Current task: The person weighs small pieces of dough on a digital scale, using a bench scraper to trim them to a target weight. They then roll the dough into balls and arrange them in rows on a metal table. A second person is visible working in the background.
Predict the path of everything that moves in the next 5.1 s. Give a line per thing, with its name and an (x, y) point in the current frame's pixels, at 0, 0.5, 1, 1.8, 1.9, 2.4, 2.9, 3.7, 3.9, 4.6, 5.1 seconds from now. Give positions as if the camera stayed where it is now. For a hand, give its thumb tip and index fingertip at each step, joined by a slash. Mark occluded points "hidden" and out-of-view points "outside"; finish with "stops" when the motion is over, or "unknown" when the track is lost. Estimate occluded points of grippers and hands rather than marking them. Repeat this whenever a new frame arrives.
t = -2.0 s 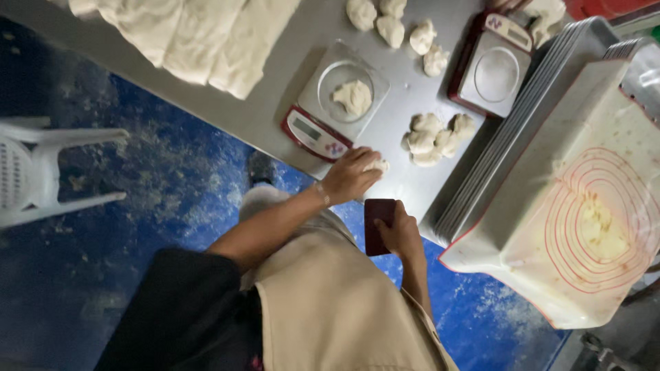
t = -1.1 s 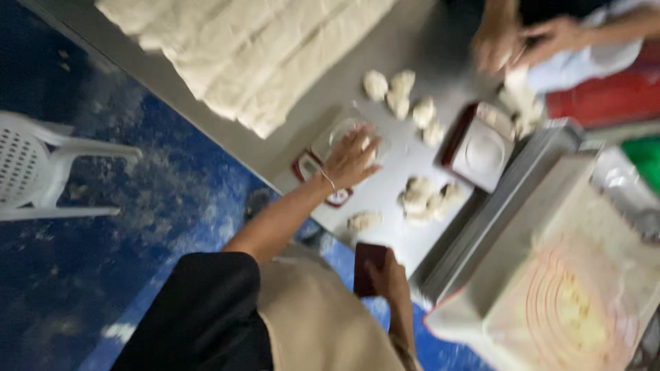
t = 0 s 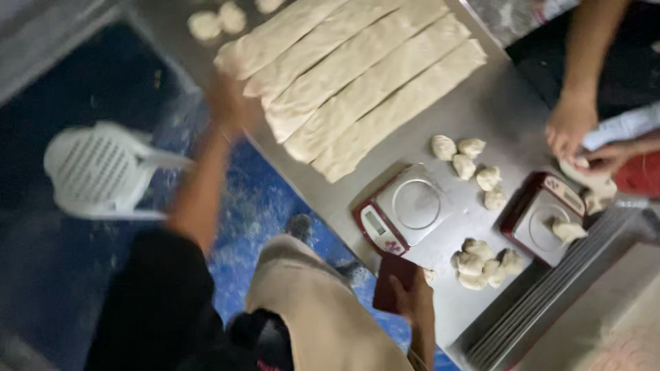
dark red bench scraper: (394, 283) (434, 359) (458, 339) (415, 290) (405, 285) (397, 305) (417, 271) (420, 299) (416, 276) (410, 304) (410, 308)
dough ball: (464, 166) (465, 164) (431, 213) (421, 212) (421, 212) (428, 216) (429, 216) (429, 216) (429, 216) (429, 216) (420, 195)
left hand: (258, 95)/(240, 66) (469, 174)/(480, 160) (432, 246)/(450, 224) (390, 275)/(389, 273) (391, 274)/(393, 270) (427, 232)/(436, 210) (399, 268)/(406, 262) (406, 276)/(411, 270) (400, 272)/(404, 266) (420, 227)/(419, 202) (414, 182)/(407, 170)
right hand: (394, 277)/(413, 266) (436, 355)/(452, 353) (457, 338)/(473, 332) (412, 292)/(426, 288) (403, 286)/(417, 282) (397, 303)/(413, 301) (414, 267)/(434, 263) (421, 296)/(440, 293) (417, 273)/(437, 269) (407, 301)/(422, 298) (409, 305)/(424, 298)

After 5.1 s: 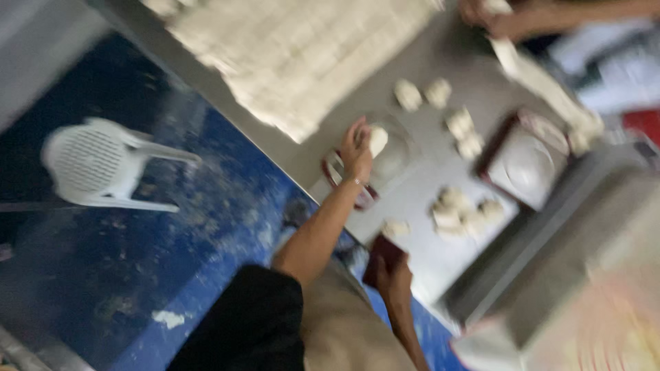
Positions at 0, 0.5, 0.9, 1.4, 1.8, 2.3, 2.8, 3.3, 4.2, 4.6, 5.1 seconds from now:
dark red bench scraper: (382, 260) (372, 253) (360, 245) (404, 276) (408, 239) (393, 234) (383, 194) (365, 152) (421, 258) (418, 243) (388, 213)
elongated dough scrap: (395, 229) (395, 229) (395, 229) (395, 229) (391, 222) (377, 223) (372, 215) (365, 205) (402, 213) (391, 220) (391, 220)
dough ball: (408, 96) (408, 96) (408, 96) (395, 145) (382, 154) (382, 154) (382, 154) (382, 149) (384, 155) (386, 139) (420, 172)
left hand: (369, 127)/(362, 117) outside (393, 135)/(402, 120) (402, 149)/(405, 128) (386, 229)/(386, 225) (366, 228)/(367, 225) (364, 158)/(364, 150) (358, 151)/(358, 147) (395, 232)/(392, 228) (392, 169)/(399, 142) (391, 128)/(409, 138)
right hand: (379, 256)/(396, 249) (368, 246)/(384, 237) (361, 243)/(378, 246) (406, 273)/(428, 274) (408, 239)/(424, 234) (389, 232)/(404, 226) (379, 193)/(397, 186) (365, 167)/(374, 156) (417, 252)/(431, 245) (419, 242)/(431, 234) (410, 141)/(435, 122)

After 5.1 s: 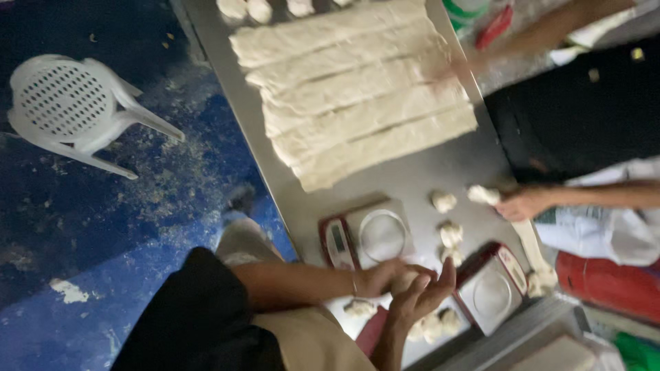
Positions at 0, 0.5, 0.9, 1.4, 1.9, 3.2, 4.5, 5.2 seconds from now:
dough ball: (406, 280) (272, 78) (247, 22) hidden hidden hidden hidden hidden
left hand: (399, 236)/(409, 247) outside outside outside outside outside outside outside
right hand: (420, 273)/(444, 259) (261, 71)/(272, 66) outside/(243, 3) outside outside outside outside outside

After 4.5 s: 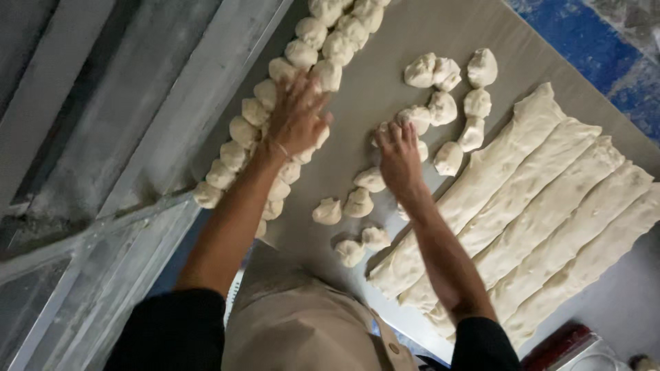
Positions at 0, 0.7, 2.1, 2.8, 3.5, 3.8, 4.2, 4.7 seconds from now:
dough ball: (384, 133) (312, 107) hidden hidden hidden hidden hidden hidden
dough ball: (415, 120) (415, 120) (323, 74) hidden hidden hidden hidden hidden
dough ball: (441, 108) (441, 108) (441, 108) (469, 98) (358, 50) (364, 60) (364, 60) hidden
dough ball: (421, 70) (421, 70) (421, 70) (421, 70) (421, 70) (430, 75) (331, 51) (361, 77)
dough ball: (445, 73) (445, 73) (445, 73) (445, 73) (445, 73) (449, 74) (472, 74) (518, 34)
left hand: (325, 114)/(326, 97) (315, 112)/(313, 91) (324, 79)/(329, 59) (357, 105)/(361, 85) (372, 77)/(376, 65) (418, 77)/(433, 50) (352, 56)/(349, 30) (361, 92)/(372, 77)
right hand: (387, 145)/(378, 127) (372, 150)/(375, 144) (414, 99)/(433, 83) (459, 106)/(482, 90) (440, 89)/(463, 54) (442, 85)/(445, 54) (483, 74)/(489, 45) (504, 10)/(520, 3)

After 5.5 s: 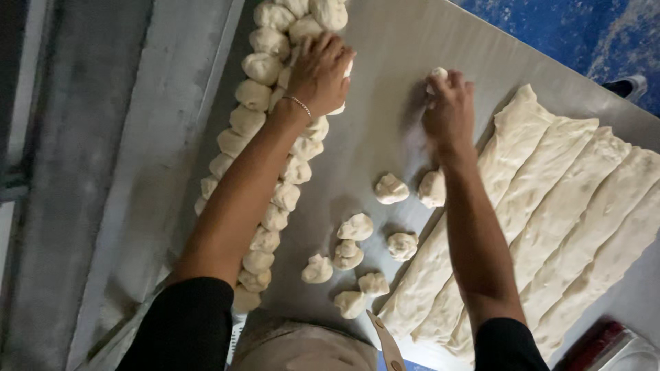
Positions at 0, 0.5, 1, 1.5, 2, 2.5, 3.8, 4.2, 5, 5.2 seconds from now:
dough ball: (438, 81) (339, 85) hidden hidden hidden hidden hidden hidden hidden hidden
dough ball: (452, 126) (452, 126) (445, 128) (346, 51) hidden hidden hidden hidden hidden hidden
dough ball: (453, 160) (453, 160) (453, 160) (453, 160) (458, 152) outside hidden hidden hidden hidden
dough ball: (432, 189) (432, 189) (432, 189) (432, 189) (432, 189) hidden (430, 181) (452, 232) (302, 351) outside
left hand: (348, 79)/(353, 52) (342, 98)/(342, 74) (363, 57)/(362, 32) (350, 65)/(339, 31) (371, 43)/(362, 8) (365, 42)/outside unknown
right hand: (436, 95)/(429, 73) (352, 63)/(371, 22) (435, 138)/(447, 113) (360, 64)/(369, 34) (453, 142)/(447, 134) (397, 12)/outside (426, 211)/(420, 183) (467, 231)/(449, 212) (294, 362)/(300, 338) outside

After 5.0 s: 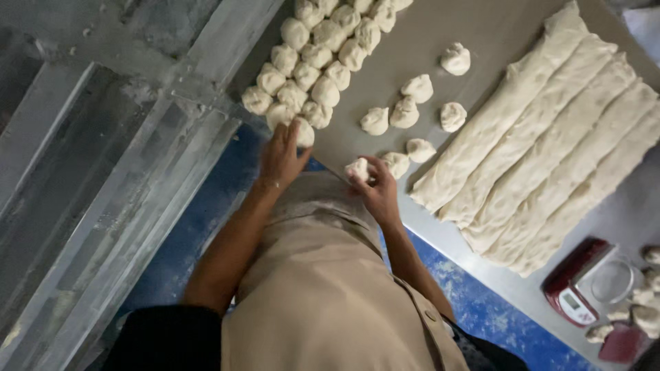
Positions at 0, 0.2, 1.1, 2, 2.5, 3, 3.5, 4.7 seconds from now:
dough ball: (375, 121) (375, 121) (405, 108) (338, 138) hidden hidden hidden hidden
dough ball: (404, 112) (404, 112) (404, 112) (404, 112) (404, 112) (404, 112) (402, 106) (381, 69)
dough ball: (358, 170) (413, 187) (327, 145) hidden hidden hidden hidden hidden
dough ball: (395, 165) (395, 165) (395, 165) (419, 149) (350, 98) hidden hidden hidden
dough ball: (420, 150) (420, 150) (420, 150) (420, 150) (420, 150) (442, 139) (365, 78) hidden
left hand: (311, 149)/(297, 116) (311, 144)/(296, 112) (334, 157)/(328, 132) (345, 153)/(351, 120) (342, 111)/(346, 90) (369, 117)/(370, 99) (363, 89)/(364, 61) (387, 74)/(394, 52)
right hand: (353, 172)/(362, 153) (386, 192)/(411, 170) (395, 130)/(414, 108) (411, 149)/(422, 139) (373, 139)/(406, 111) (442, 133)/(447, 121) (383, 109)/(405, 83) (429, 79)/(441, 58)

